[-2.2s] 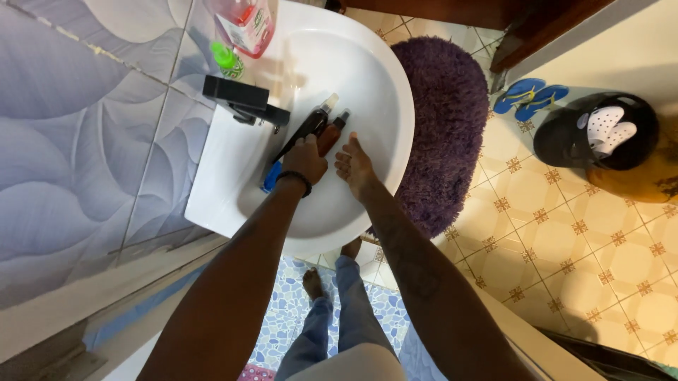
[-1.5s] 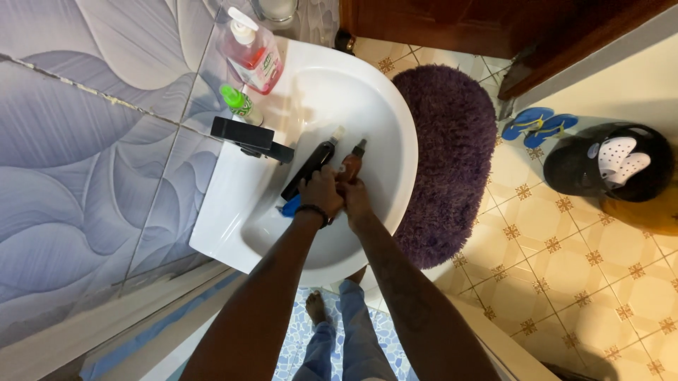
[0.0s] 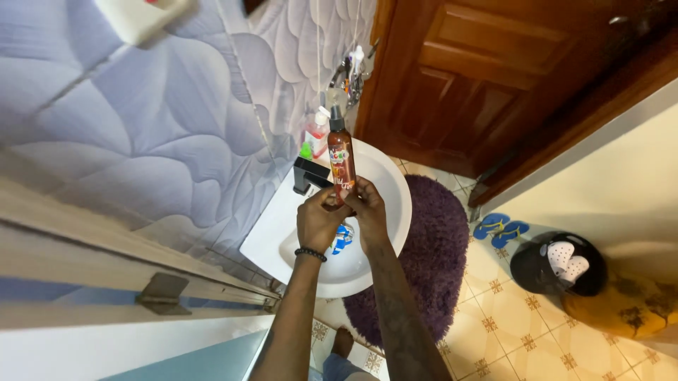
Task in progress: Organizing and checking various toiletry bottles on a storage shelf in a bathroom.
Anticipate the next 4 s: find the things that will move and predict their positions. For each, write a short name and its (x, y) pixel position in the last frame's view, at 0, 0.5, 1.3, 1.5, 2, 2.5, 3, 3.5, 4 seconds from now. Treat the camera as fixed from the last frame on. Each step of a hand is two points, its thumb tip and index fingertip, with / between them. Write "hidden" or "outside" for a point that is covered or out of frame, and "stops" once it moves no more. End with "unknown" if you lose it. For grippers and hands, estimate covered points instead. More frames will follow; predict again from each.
brown spray bottle with colorful label: (341, 158) (334, 194) (350, 206) (347, 199) (303, 222) (231, 296) outside outside outside
left hand: (352, 203)/(344, 189) (325, 215)/(327, 203) (348, 233)/(345, 223) (345, 226)/(339, 215) (310, 247)/(304, 238) (247, 318)/(236, 308) outside outside outside
right hand: (344, 192)/(348, 178) (334, 224)/(337, 209) (363, 229)/(353, 224) (361, 223)/(349, 216) (322, 242)/(311, 229) (258, 314)/(246, 297) outside outside outside

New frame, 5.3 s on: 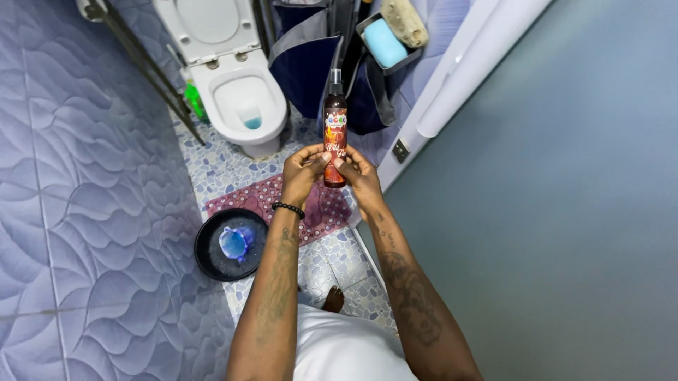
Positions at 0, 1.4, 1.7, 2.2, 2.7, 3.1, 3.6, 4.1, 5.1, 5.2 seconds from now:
brown spray bottle with colorful label: (335, 131) (244, 18) (223, 9) outside outside outside outside outside outside outside
left hand: (327, 155)/(327, 148) (239, 39)/(241, 37) (219, 29)/(220, 28) outside outside outside outside outside outside outside
right hand: (337, 160)/(337, 146) (248, 41)/(254, 34) (229, 31)/(234, 24) outside outside outside outside outside outside outside

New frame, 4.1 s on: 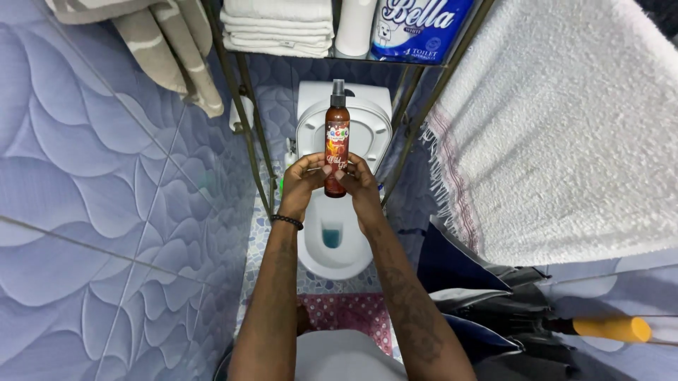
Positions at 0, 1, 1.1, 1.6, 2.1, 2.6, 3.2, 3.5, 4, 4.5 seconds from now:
brown spray bottle with colorful label: (337, 142) (330, 4) outside outside outside outside outside outside outside outside
left hand: (330, 168)/(328, 156) (320, 47)/(322, 31) (320, 27)/(321, 12) outside outside outside outside outside outside outside
right hand: (337, 171)/(342, 154) (328, 49)/(337, 31) (329, 36)/(337, 16) outside outside outside outside outside outside outside

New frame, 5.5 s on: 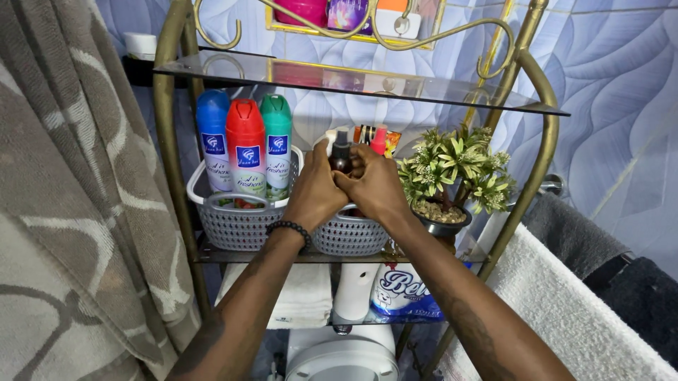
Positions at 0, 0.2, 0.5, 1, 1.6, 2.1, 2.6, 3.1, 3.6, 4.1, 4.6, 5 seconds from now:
brown spray bottle with colorful label: (339, 176) (338, 176) (338, 175) (337, 175) (340, 256) (340, 256) (340, 256) (340, 256) (340, 256) hidden hidden hidden
left hand: (352, 183)/(323, 138) (355, 185)/(325, 140) (353, 187)/(325, 141) (350, 184)/(319, 145) (325, 192)/(298, 153) (267, 249)/(272, 241) (139, 379)/(149, 364) outside unknown
right hand: (335, 177)/(343, 157) (335, 179)/(342, 157) (334, 177)/(343, 151) (335, 169)/(355, 137) (333, 173)/(350, 148) (306, 241)/(313, 226) (237, 344)/(236, 329) outside outside outside unknown

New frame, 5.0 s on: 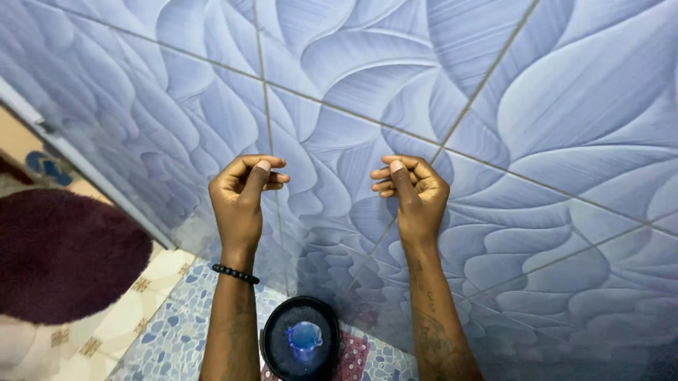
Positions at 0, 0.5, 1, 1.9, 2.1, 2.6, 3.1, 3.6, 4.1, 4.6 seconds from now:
left hand: (263, 163)/(277, 163) (13, 177)/(37, 173) outside outside outside outside outside outside outside outside
right hand: (396, 161)/(386, 160) (200, 135)/(194, 137) (2, 105)/(1, 108) outside outside outside outside outside outside outside

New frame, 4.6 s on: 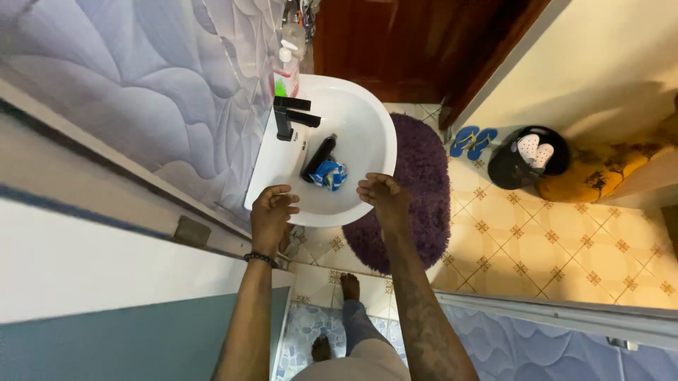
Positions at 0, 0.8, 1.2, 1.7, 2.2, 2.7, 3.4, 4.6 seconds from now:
black spray bottle with clear cap: (319, 158) (319, 158) (319, 158) (328, 117) (333, 119) (343, 126) (355, 135) (344, 145)
left hand: (285, 199)/(289, 190) (313, 161)/(313, 157) (326, 150)/(321, 138) (330, 132)/(315, 114) (336, 126)/(316, 114) (345, 133)/(334, 120) (346, 141)/(336, 126) (336, 170)/(326, 143)
right hand: (374, 180)/(367, 176) (356, 142)/(364, 131) (359, 129)/(369, 112) (343, 108)/(346, 107) (334, 114)/(335, 121) (334, 121)/(339, 130) (342, 137)/(348, 124) (316, 159)/(323, 140)

